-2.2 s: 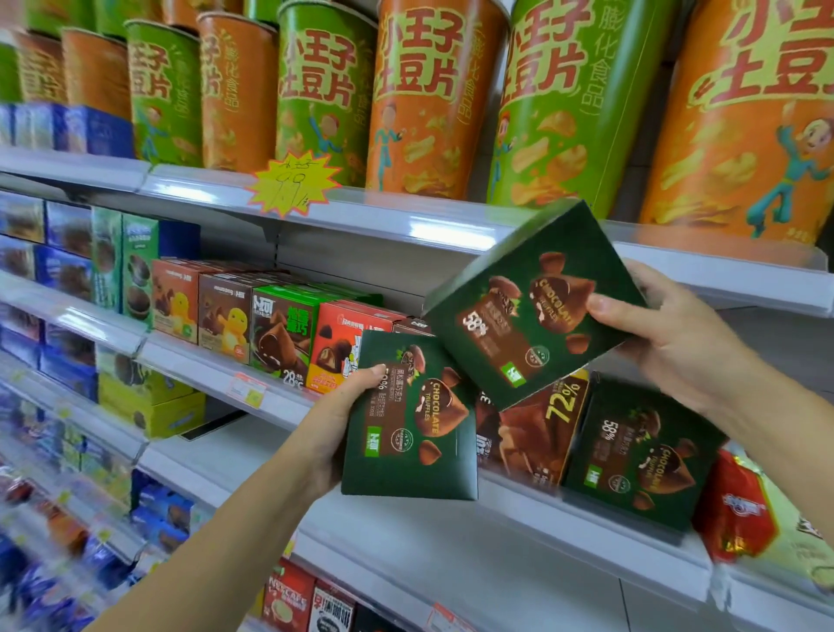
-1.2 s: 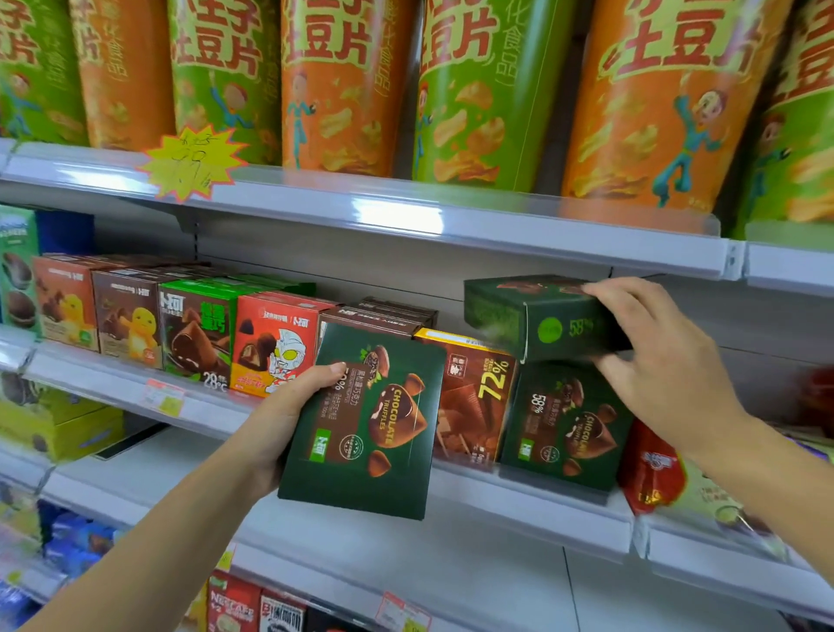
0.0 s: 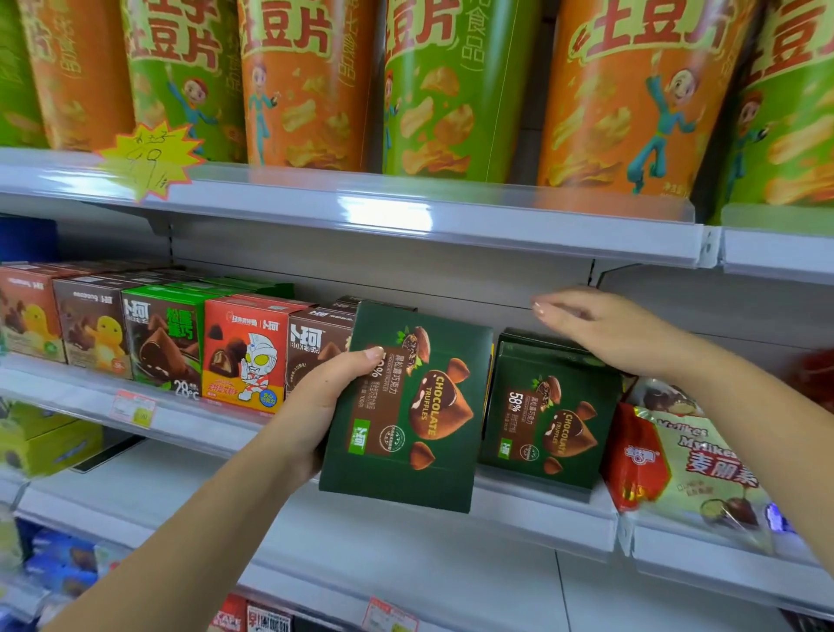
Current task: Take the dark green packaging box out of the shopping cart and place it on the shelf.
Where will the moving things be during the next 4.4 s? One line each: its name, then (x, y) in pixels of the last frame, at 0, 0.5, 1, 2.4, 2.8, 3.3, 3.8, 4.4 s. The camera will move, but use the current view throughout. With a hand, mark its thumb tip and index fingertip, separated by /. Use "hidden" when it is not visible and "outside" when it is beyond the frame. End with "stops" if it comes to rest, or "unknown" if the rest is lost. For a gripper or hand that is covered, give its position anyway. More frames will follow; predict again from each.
dark green chocolate truffle box: (408, 408) (448, 287) (461, 300) (559, 335) hidden hidden hidden hidden
left hand: (391, 364)/(398, 374) (404, 324)/(394, 251) (396, 340)/(398, 306) (547, 330)/(527, 307) (290, 303)/(321, 301) outside outside outside
right hand: (533, 307)/(514, 296) (491, 318)/(490, 231) (520, 336)/(504, 272) (578, 294)/(571, 292) (348, 293)/(315, 293) outside outside outside

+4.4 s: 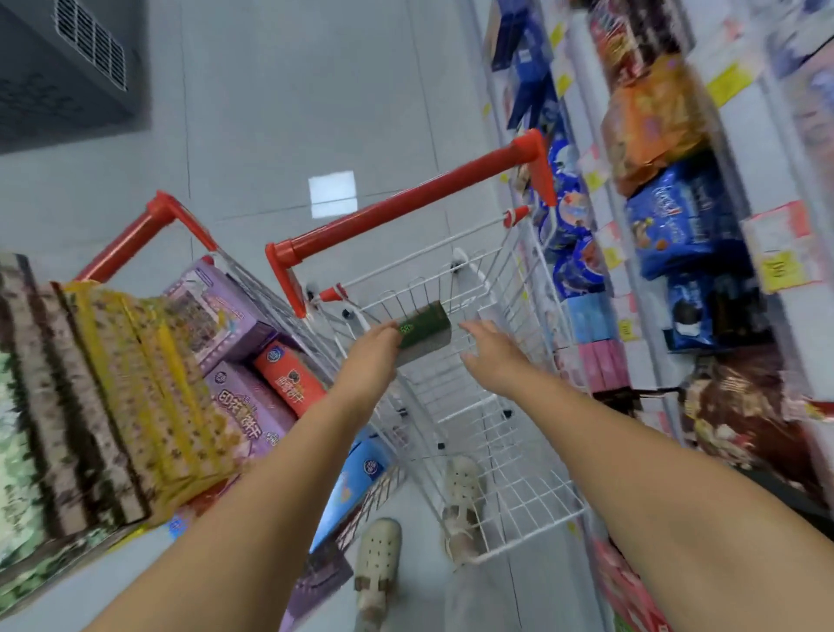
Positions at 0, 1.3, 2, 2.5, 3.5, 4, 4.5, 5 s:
dark green chocolate truffle box: (421, 332) (407, 340) (501, 483) hidden hidden hidden hidden hidden
silver chocolate box: (493, 323) (494, 330) (715, 441) hidden hidden hidden hidden hidden
left hand: (392, 334)/(410, 327) (399, 335)/(382, 334) (486, 587)/(490, 444) unknown
right hand: (463, 352)/(458, 318) (491, 369)/(506, 319) outside unknown

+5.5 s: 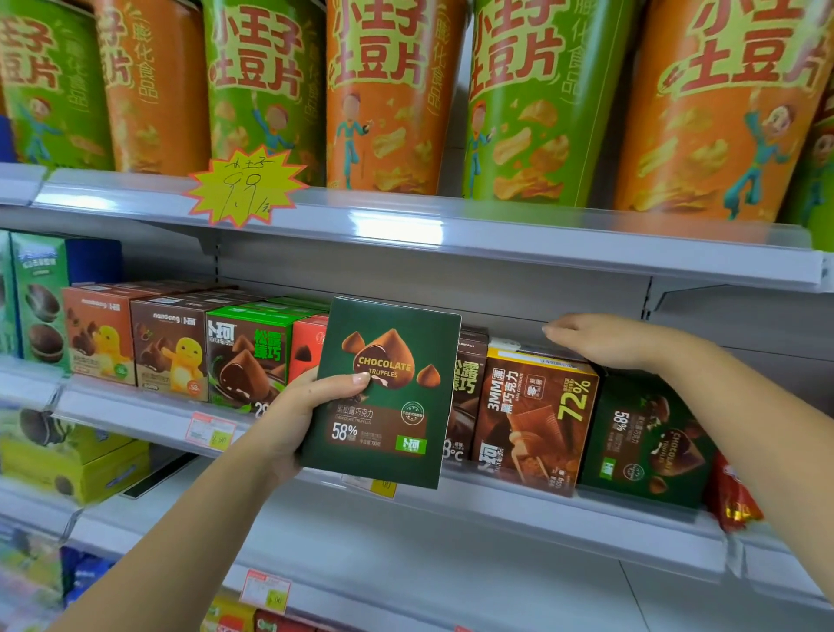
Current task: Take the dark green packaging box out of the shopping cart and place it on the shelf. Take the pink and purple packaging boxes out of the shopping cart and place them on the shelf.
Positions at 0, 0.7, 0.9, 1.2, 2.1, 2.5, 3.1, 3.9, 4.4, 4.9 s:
dark green chocolate truffle box: (383, 392) (830, 413) outside outside (634, 339) (636, 344) hidden hidden hidden hidden
left hand: (373, 394)/(378, 379) (603, 379)/(606, 338) (634, 362)/(624, 327) (645, 339)/(627, 321) (634, 351)/(622, 351) (608, 321)/(598, 346) (616, 320)/(590, 335) (474, 347)/(482, 337) outside/(9, 491) outside
right hand: (540, 328)/(540, 335) outside outside outside (645, 341)/(627, 329) (648, 323)/(641, 328) (642, 323)/(635, 336) (634, 326)/(598, 310) (180, 468)/(172, 449) outside

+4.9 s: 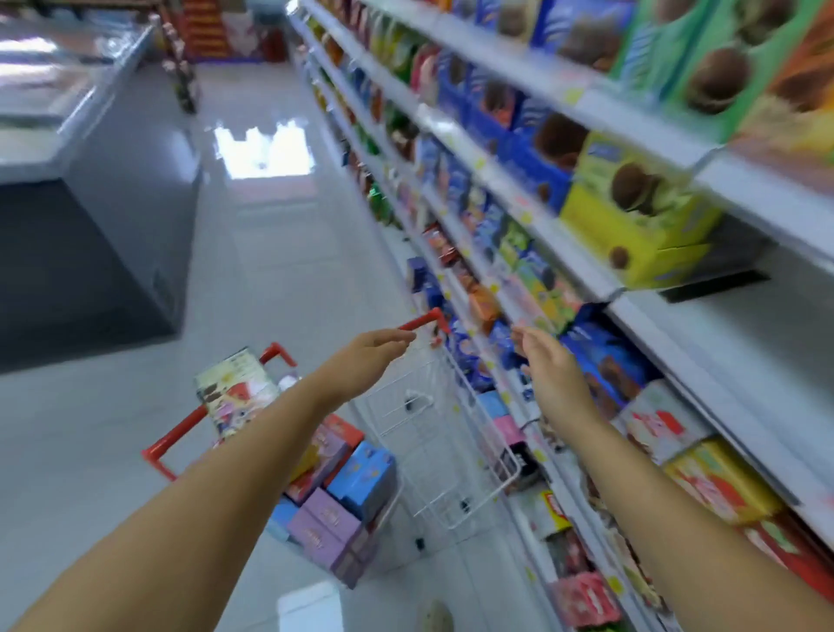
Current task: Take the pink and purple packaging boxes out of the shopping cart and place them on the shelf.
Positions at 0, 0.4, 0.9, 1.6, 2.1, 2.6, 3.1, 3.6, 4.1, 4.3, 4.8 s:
stack of flat cartoon fox and rabbit biscuit boxes: (241, 394) (241, 394) (237, 403) (287, 400) (427, 382) (432, 419) (436, 452) (433, 434) stops
pink and purple pony biscuit box: hidden hidden hidden hidden (297, 459) (297, 459) (297, 459) (297, 459) (302, 455) (302, 462) (283, 448)
left hand: (396, 343)/(412, 335) (240, 379)/(254, 370) (181, 384)/(210, 399) (238, 379)/(262, 405) (381, 357)/(410, 366) (398, 394)/(417, 403) (401, 423)/(424, 427) (383, 384)/(395, 393) (260, 445)/(265, 452) (271, 459)/(272, 483) (245, 441)/(249, 453)
right hand: (517, 338)/(500, 331) (361, 363)/(352, 363) (254, 373)/(270, 391) (308, 366)/(294, 391) (445, 360)/(429, 372) (446, 392)/(435, 405) (439, 403)/(430, 422) (425, 381)/(426, 385) (325, 422)/(330, 421) (315, 443)/(331, 441) (302, 408)/(308, 414)

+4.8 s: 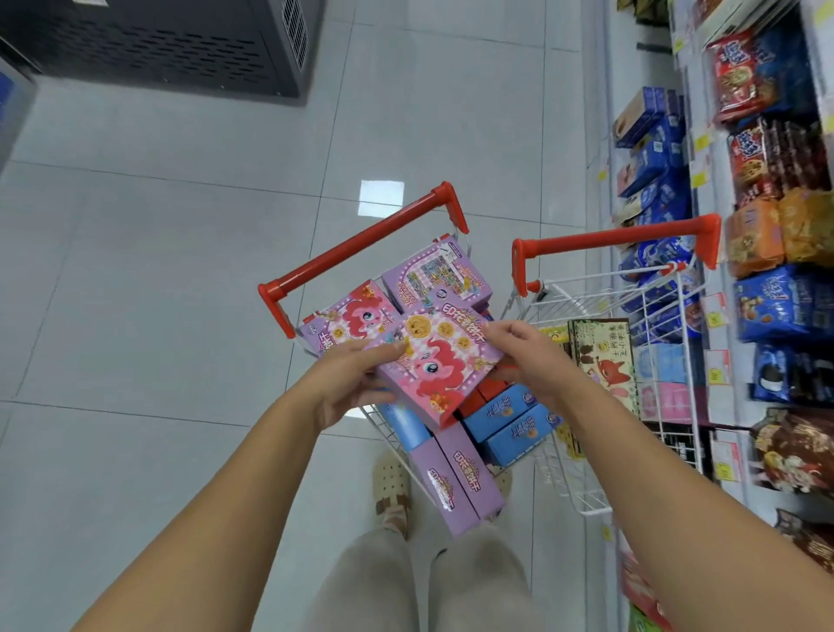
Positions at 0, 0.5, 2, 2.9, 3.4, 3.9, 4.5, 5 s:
pink and purple pony biscuit box: (437, 358) (354, 333) (419, 329) outside outside outside outside hidden
pink and purple pony biscuit box: (437, 279) (432, 292) (518, 354) hidden hidden hidden hidden hidden
left hand: (399, 347)/(396, 355) (325, 332)/(324, 335) (388, 333)/(391, 332) outside outside outside outside unknown
right hand: (484, 323)/(484, 328) (448, 291)/(483, 289) (563, 350)/(579, 330) unknown

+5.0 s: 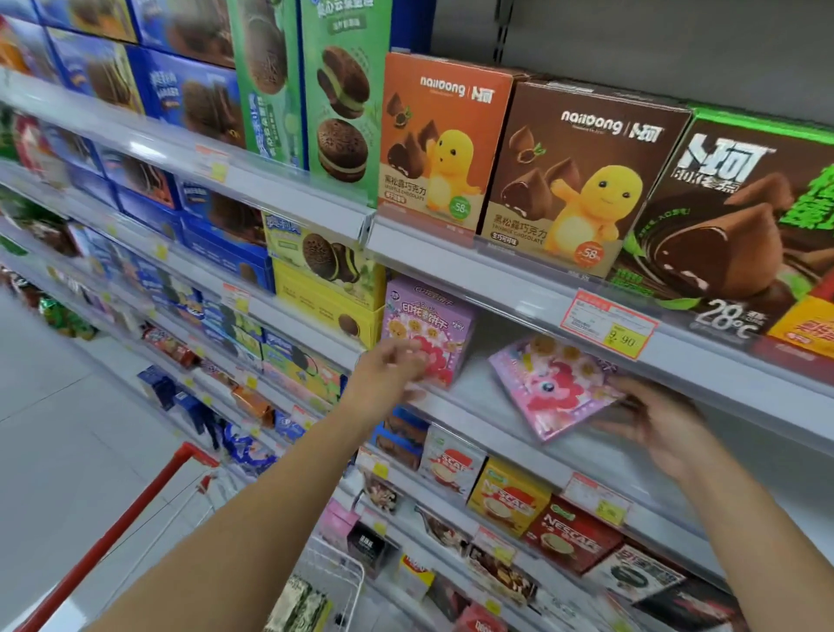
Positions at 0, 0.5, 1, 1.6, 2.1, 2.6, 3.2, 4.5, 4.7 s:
pink and purple pony biscuit box: (556, 382) (478, 339) hidden hidden hidden hidden hidden hidden hidden
pink and purple pony biscuit box: outside outside outside outside outside outside outside (319, 618) (354, 585)
pair of pink and purple pony biscuit boxes: outside outside outside outside outside outside outside outside (469, 616)
left hand: (416, 354)/(420, 341) (427, 331)/(424, 289) (400, 333)/(401, 291) outside/(119, 590) outside outside outside outside outside/(407, 603)
right hand: (591, 375)/(587, 372) (488, 305)/(476, 315) (501, 318)/(489, 323) (286, 499)/(274, 514) outside outside outside (465, 608)/outside (518, 576)/(484, 605)

